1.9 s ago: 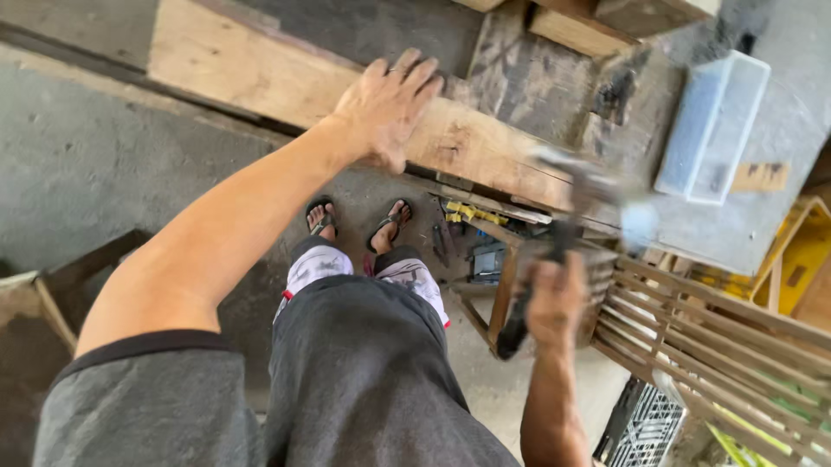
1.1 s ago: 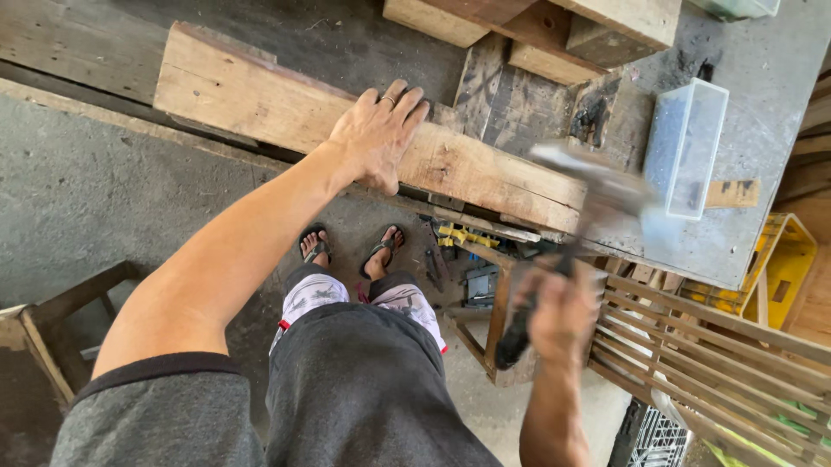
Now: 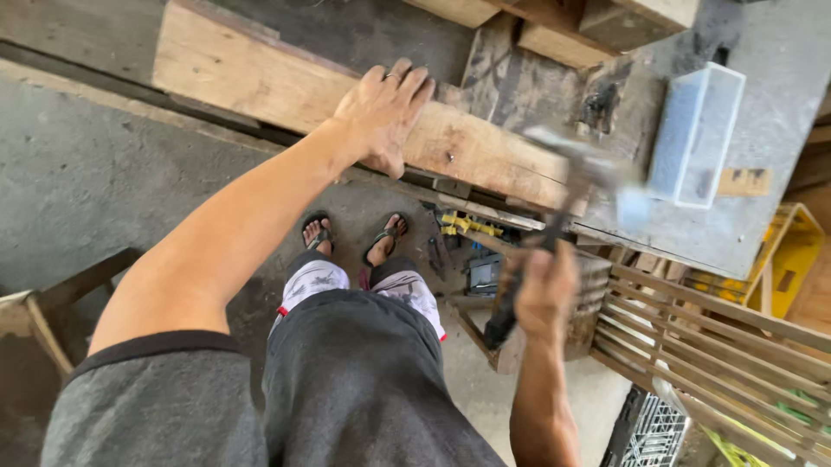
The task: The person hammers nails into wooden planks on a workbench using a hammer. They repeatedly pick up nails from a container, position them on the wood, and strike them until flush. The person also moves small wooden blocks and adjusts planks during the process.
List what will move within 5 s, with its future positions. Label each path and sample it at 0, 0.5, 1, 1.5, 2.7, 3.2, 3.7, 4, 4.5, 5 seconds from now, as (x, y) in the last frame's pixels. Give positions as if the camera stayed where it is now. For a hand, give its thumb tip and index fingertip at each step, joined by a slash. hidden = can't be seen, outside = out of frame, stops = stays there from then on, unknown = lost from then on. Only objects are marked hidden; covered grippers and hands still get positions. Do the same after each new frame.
claw hammer with black handle: (556, 231) (502, 243) (505, 214) (497, 192) (518, 187) (612, 177) (740, 164) (776, 138) (797, 129) (797, 129)
left hand: (393, 169)/(426, 80) (382, 181)/(415, 86) (407, 157)/(443, 60) (404, 148)/(441, 53) (360, 131)/(400, 39) (345, 122)/(396, 37) (352, 124)/(381, 23) (400, 169)/(412, 106) (475, 212)/(478, 195) (575, 193)/(591, 172)
right hand: (546, 256)/(535, 253) (516, 243)/(507, 243) (487, 224)/(494, 232) (492, 212)/(496, 221) (481, 213)/(476, 223) (507, 199)/(499, 208) (624, 176)/(626, 175) (619, 166)/(632, 155) (663, 102)/(667, 105) (638, 156)/(632, 163)

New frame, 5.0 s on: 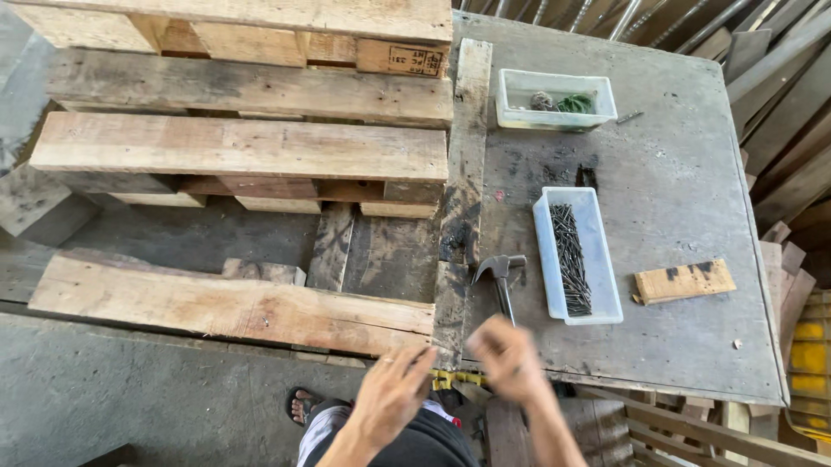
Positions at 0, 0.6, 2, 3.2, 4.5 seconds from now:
claw hammer with black handle: (504, 298) (500, 330) (84, 377) (120, 363) outside
thin metal nail: hidden (334, 383) (202, 295) (208, 285) (208, 285)
left hand: (419, 380)/(424, 357) (341, 382)/(338, 370) (222, 293)/(222, 287) (225, 345)/(232, 260) (240, 318)/(239, 254)
right hand: (485, 330)/(485, 337) (504, 326)/(528, 306) (257, 399)/(278, 348) (275, 377)/(293, 327) (161, 368)/(175, 333)

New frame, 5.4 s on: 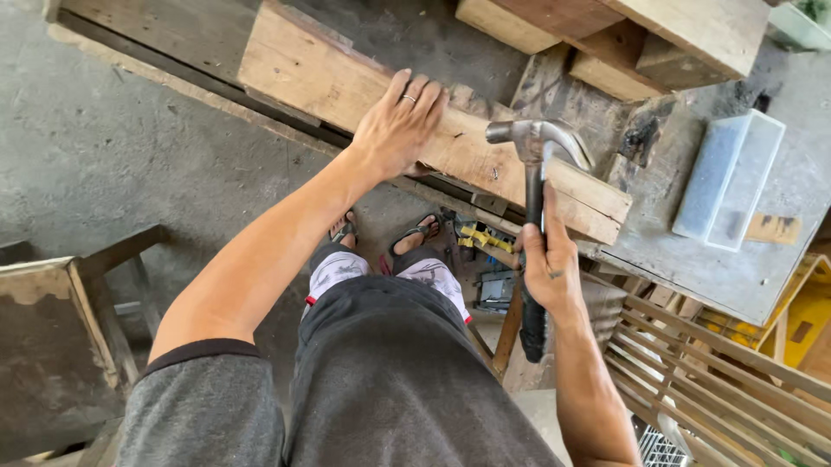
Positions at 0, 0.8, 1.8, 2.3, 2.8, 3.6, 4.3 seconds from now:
claw hammer with black handle: (534, 221) (608, 221) (530, 242) (520, 213) (505, 208) (719, 300) (551, 220)
left hand: (416, 159)/(444, 84) (404, 171)/(432, 89) (365, 157)/(400, 79) (376, 152)/(415, 67) (385, 137)/(414, 68) (384, 135)/(418, 62) (386, 138)/(423, 58)
right hand: (529, 227)/(553, 184) (597, 256)/(613, 223) (528, 258)/(548, 219) (532, 216)/(560, 170) (531, 227)/(571, 188) (672, 313)/(728, 282) (528, 209)/(544, 177)

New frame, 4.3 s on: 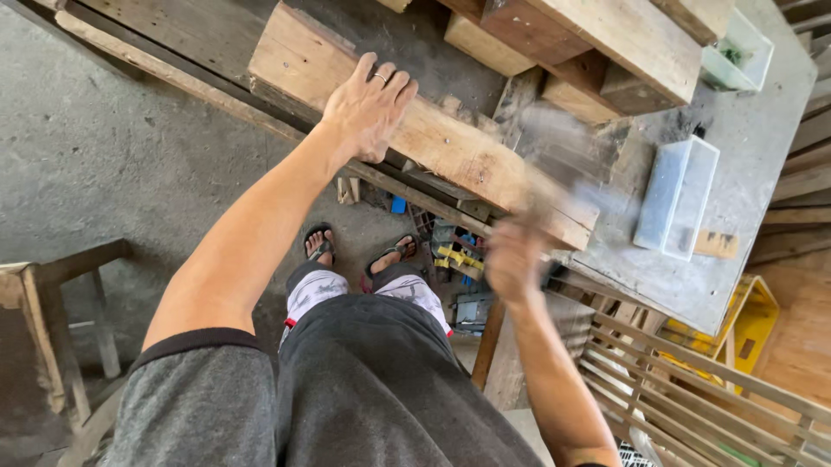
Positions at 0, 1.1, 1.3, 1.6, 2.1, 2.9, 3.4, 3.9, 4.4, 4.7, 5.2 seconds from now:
claw hammer with black handle: (532, 221) (481, 200) (529, 194) (470, 197) (561, 306) (555, 287) (570, 303) (575, 302) (578, 310) (583, 311) (600, 306)
thin metal nail: hidden hidden hidden hidden hidden hidden hidden (602, 269) (525, 215) (566, 187) (575, 199)
left hand: (373, 150)/(409, 76) (374, 140)/(415, 72) (368, 144)/(406, 76) (353, 142)/(389, 72) (439, 168)/(446, 103) (640, 212)/(633, 213) (668, 217)/(669, 219) (595, 271)/(593, 258) (513, 219)/(508, 214) (545, 191)/(547, 181) (553, 204)/(553, 196)
right hand: (511, 211)/(525, 181) (478, 203)/(507, 165) (512, 217)/(549, 182) (462, 215)/(483, 175) (553, 302)/(559, 294) (549, 293)/(553, 289) (560, 300)/(561, 302) (565, 303)/(564, 304) (568, 309)/(569, 308) (573, 312)/(573, 310) (597, 306)/(591, 301)

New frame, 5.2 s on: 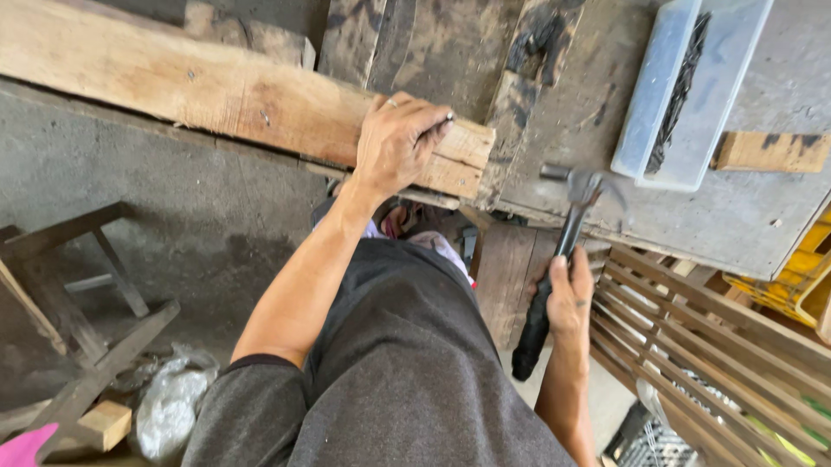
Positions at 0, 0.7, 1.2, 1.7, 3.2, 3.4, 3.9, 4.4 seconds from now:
claw hammer with black handle: (564, 253) (535, 202) (547, 191) (558, 183) (537, 142) (548, 130) (614, 169) (539, 209)
left hand: (449, 126)/(447, 114) (456, 127)/(457, 117) (457, 128)/(460, 118) (439, 153)/(446, 101) (417, 136)/(430, 85) (415, 137)/(429, 85) (409, 172)/(427, 93) (409, 143)/(415, 89)
right hand: (557, 254)/(555, 247) (529, 219)/(546, 177) (542, 212)/(563, 159) (549, 185)/(559, 133) (527, 133)/(513, 114) (535, 121)/(522, 102) (603, 190)/(623, 138) (546, 225)/(565, 182)

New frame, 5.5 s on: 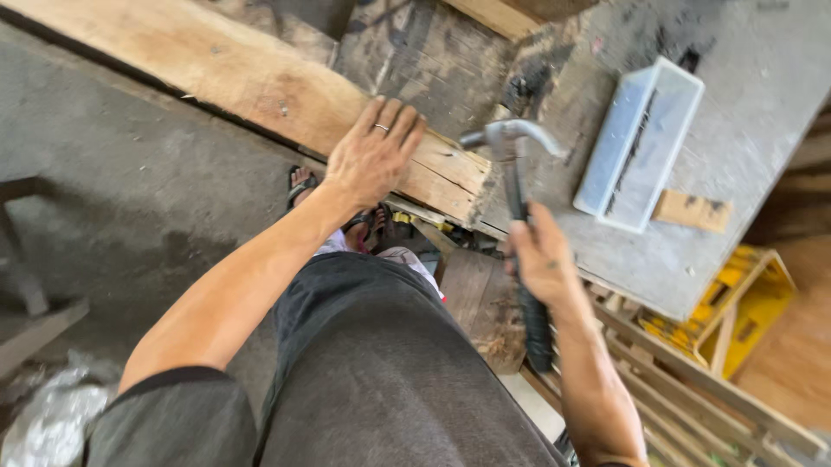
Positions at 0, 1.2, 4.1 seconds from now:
claw hammer with black handle: (522, 227) (699, 270) hidden
left hand: (399, 158)/(414, 114) (398, 155)/(414, 111) (466, 196)/(459, 187)
right hand: (519, 229)/(520, 226) (574, 242)/(572, 229) (452, 312)/(457, 311)

